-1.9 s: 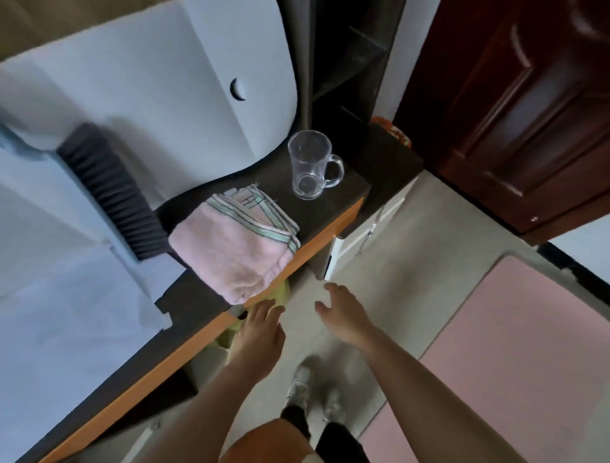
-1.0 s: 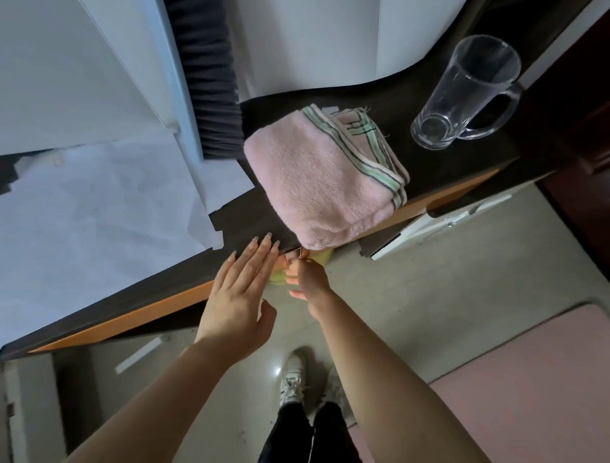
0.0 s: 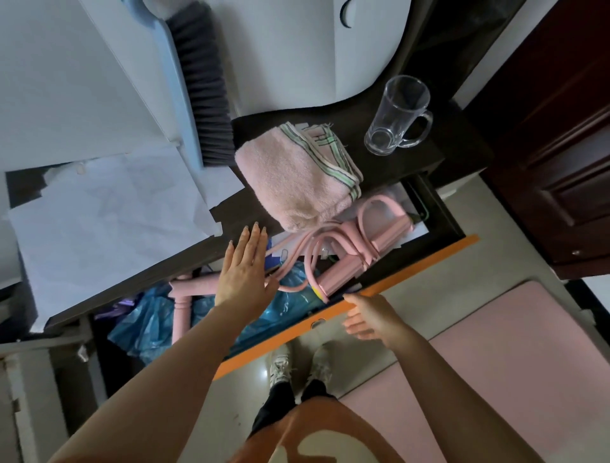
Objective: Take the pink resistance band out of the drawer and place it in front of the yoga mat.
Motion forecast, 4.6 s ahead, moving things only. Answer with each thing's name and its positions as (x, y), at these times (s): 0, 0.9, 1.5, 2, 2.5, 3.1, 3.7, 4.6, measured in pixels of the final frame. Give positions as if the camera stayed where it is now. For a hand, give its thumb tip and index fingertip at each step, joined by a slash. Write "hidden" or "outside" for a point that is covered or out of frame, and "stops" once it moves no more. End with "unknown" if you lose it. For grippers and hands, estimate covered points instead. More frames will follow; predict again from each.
pink resistance band: (310, 258) (311, 254) (346, 268) (343, 253) (338, 267) (296, 313) (274, 313) (356, 298)
drawer with orange front: (291, 310) (291, 310) (291, 310) (291, 310) (291, 310) (304, 300) (263, 246) (275, 254)
left hand: (276, 271)/(261, 228) (297, 276)/(279, 237) (319, 308)/(301, 269) (284, 276)/(288, 275) (340, 296)/(311, 292) (246, 295)/(231, 297) (249, 297)/(237, 300) (331, 290)/(329, 302)
right hand: (344, 296)/(344, 317) (349, 255)/(365, 240) (399, 258)/(389, 241) (409, 254)/(398, 242) (349, 271)/(364, 264) (375, 259)/(376, 276) (356, 191)/(343, 209) (406, 261)/(398, 264)

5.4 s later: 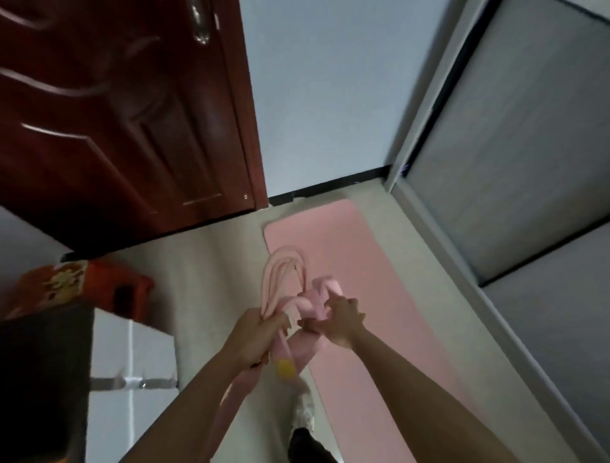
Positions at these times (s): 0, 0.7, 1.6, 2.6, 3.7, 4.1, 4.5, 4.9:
pink resistance band: (288, 310) (402, 241) (408, 291) (420, 297) (416, 279) stops
left hand: (288, 323)/(287, 336) (364, 221)/(367, 220) (399, 260)/(403, 259) (398, 288)/(407, 277) (389, 246)/(386, 241) (389, 242)/(388, 238) (391, 274)/(391, 265) (380, 276)/(382, 269)
right hand: (298, 319)/(323, 302) (425, 274)/(437, 285) (435, 309)/(440, 305) (434, 331)/(449, 329) (398, 298)/(419, 306) (399, 298)/(419, 306) (399, 297)/(419, 307) (395, 294)/(409, 298)

